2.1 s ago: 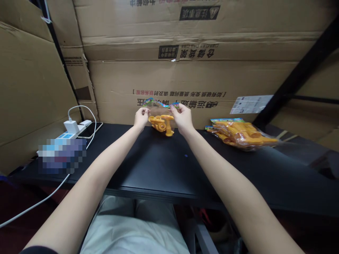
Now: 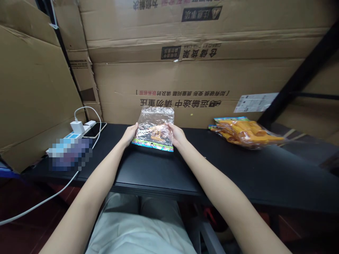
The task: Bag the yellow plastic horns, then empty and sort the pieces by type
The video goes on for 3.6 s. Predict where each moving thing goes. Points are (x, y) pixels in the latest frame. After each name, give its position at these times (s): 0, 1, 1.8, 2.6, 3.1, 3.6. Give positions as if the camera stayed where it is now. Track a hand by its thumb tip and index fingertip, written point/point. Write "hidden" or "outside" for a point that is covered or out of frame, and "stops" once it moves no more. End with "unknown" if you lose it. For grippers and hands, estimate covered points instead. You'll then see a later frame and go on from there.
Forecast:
clear plastic bag with colorful header: (155, 128) (150, 132) (148, 133) (159, 121) (164, 118) (155, 120)
left hand: (140, 121)/(142, 130) (135, 120)/(136, 127) (130, 122)/(133, 126) (142, 125)/(140, 132) (144, 134)/(149, 123) (141, 139)/(156, 127)
right hand: (166, 122)/(166, 125) (162, 121)/(164, 129) (161, 131)/(158, 120) unknown

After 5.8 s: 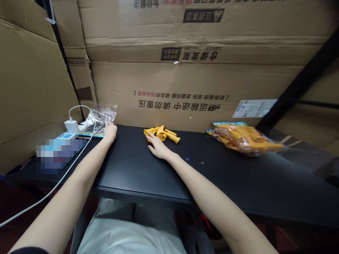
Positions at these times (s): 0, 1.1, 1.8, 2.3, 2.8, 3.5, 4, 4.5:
clear plastic bag with colorful header: (99, 121) (90, 119) stops
clear plastic bag with colorful header: (243, 135) (243, 135) (243, 135) (243, 135) (243, 135) (239, 135) (232, 132) (191, 125)
bunch of yellow plastic horns: (245, 136) (245, 136) (245, 136) (245, 136) (245, 136) (242, 135) (234, 134) (188, 122)
left hand: (117, 130)/(115, 126) (113, 129)/(111, 125) (135, 138)/(137, 135) stops
right hand: (148, 146)/(144, 135) (150, 144)/(145, 139) (148, 145)/(142, 139) (174, 128)/(173, 119) unknown

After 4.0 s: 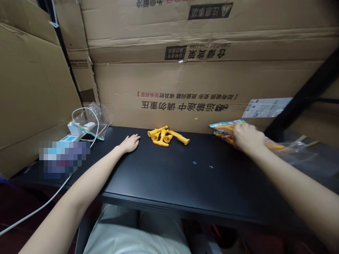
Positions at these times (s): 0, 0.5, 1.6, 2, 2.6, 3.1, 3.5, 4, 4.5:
clear plastic bag with colorful header: (245, 134) (198, 127) (159, 139) (159, 139) (159, 133) (161, 121) (161, 119) (168, 117) (167, 109)
bunch of yellow plastic horns: (247, 136) (195, 124) (158, 138) (158, 138) (159, 133) (160, 123) (161, 121) (167, 120) (164, 123)
right hand: (237, 129)/(238, 126) (199, 120)/(202, 112) (170, 142)/(164, 127) (160, 146)/(150, 138) (170, 132)/(165, 124) (166, 111)/(165, 111) (171, 103)/(169, 108) (179, 105)/(175, 108) (176, 91)/(172, 97)

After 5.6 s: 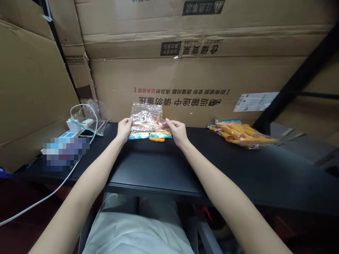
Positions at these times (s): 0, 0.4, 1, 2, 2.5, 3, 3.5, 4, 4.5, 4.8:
clear plastic bag with colorful header: (148, 121) (150, 125) (151, 127) (151, 132) (157, 130) (161, 124) (157, 121) (140, 122) (122, 117) (102, 117)
left hand: (135, 116)/(133, 122) (138, 119)/(138, 122) (137, 122)/(135, 125) (136, 121)/(135, 124) (137, 123)/(136, 115) (159, 145)/(167, 133) (144, 137)/(159, 131) (138, 137)/(145, 132) (124, 128)/(130, 123) (105, 128)/(108, 127)
right hand: (165, 119)/(163, 123) (164, 120)/(165, 125) (169, 119)/(171, 124) (165, 122)/(166, 129) (174, 118)/(170, 117) (178, 118)/(176, 117) (173, 122)/(171, 119) (154, 141)/(150, 139) stops

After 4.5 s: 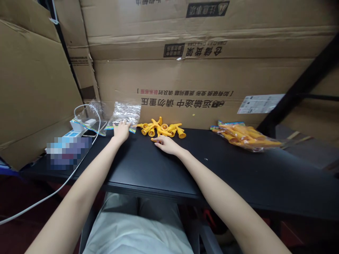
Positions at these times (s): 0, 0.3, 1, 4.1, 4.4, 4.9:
clear plastic bag with colorful header: (124, 117) (105, 117) (96, 119) stops
clear plastic bag with colorful header: (244, 134) (244, 134) (244, 134) hidden (241, 136) (244, 125)
bunch of yellow plastic horns: (245, 134) (245, 134) (245, 134) hidden (243, 137) (245, 125)
left hand: (126, 129)/(132, 124) (107, 129)/(110, 127) (114, 132)/(116, 129) (150, 142)/(150, 138) stops

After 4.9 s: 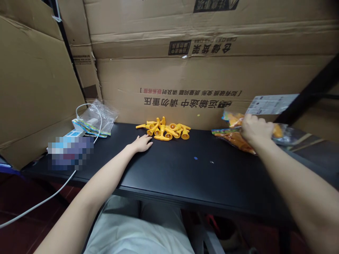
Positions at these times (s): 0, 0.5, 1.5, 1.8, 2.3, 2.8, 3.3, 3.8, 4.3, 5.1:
clear plastic bag with colorful header: (255, 127) (184, 106) (173, 129) (174, 126) (173, 117) (171, 100) (168, 99) (155, 128) (160, 128) (162, 131)
bunch of yellow plastic horns: (255, 127) (183, 106) (172, 129) (171, 127) (171, 121) (169, 123) (170, 131) stops
left hand: (152, 143)/(153, 139) (152, 142)/(152, 137) (159, 124)/(159, 123) (163, 113)/(161, 118) (160, 104)/(161, 110) (157, 89)/(157, 86) (138, 93)/(143, 97) (142, 122)/(141, 129) (140, 122)/(139, 129) (143, 123)/(141, 131)
right hand: (244, 122)/(246, 120) (187, 110)/(187, 101) (180, 136)/(175, 126) (176, 138)/(175, 125) (177, 109)/(179, 115) (180, 83)/(178, 88) (195, 94)/(178, 98) (172, 121)/(173, 123) (172, 120)/(174, 126) (179, 117)/(179, 126)

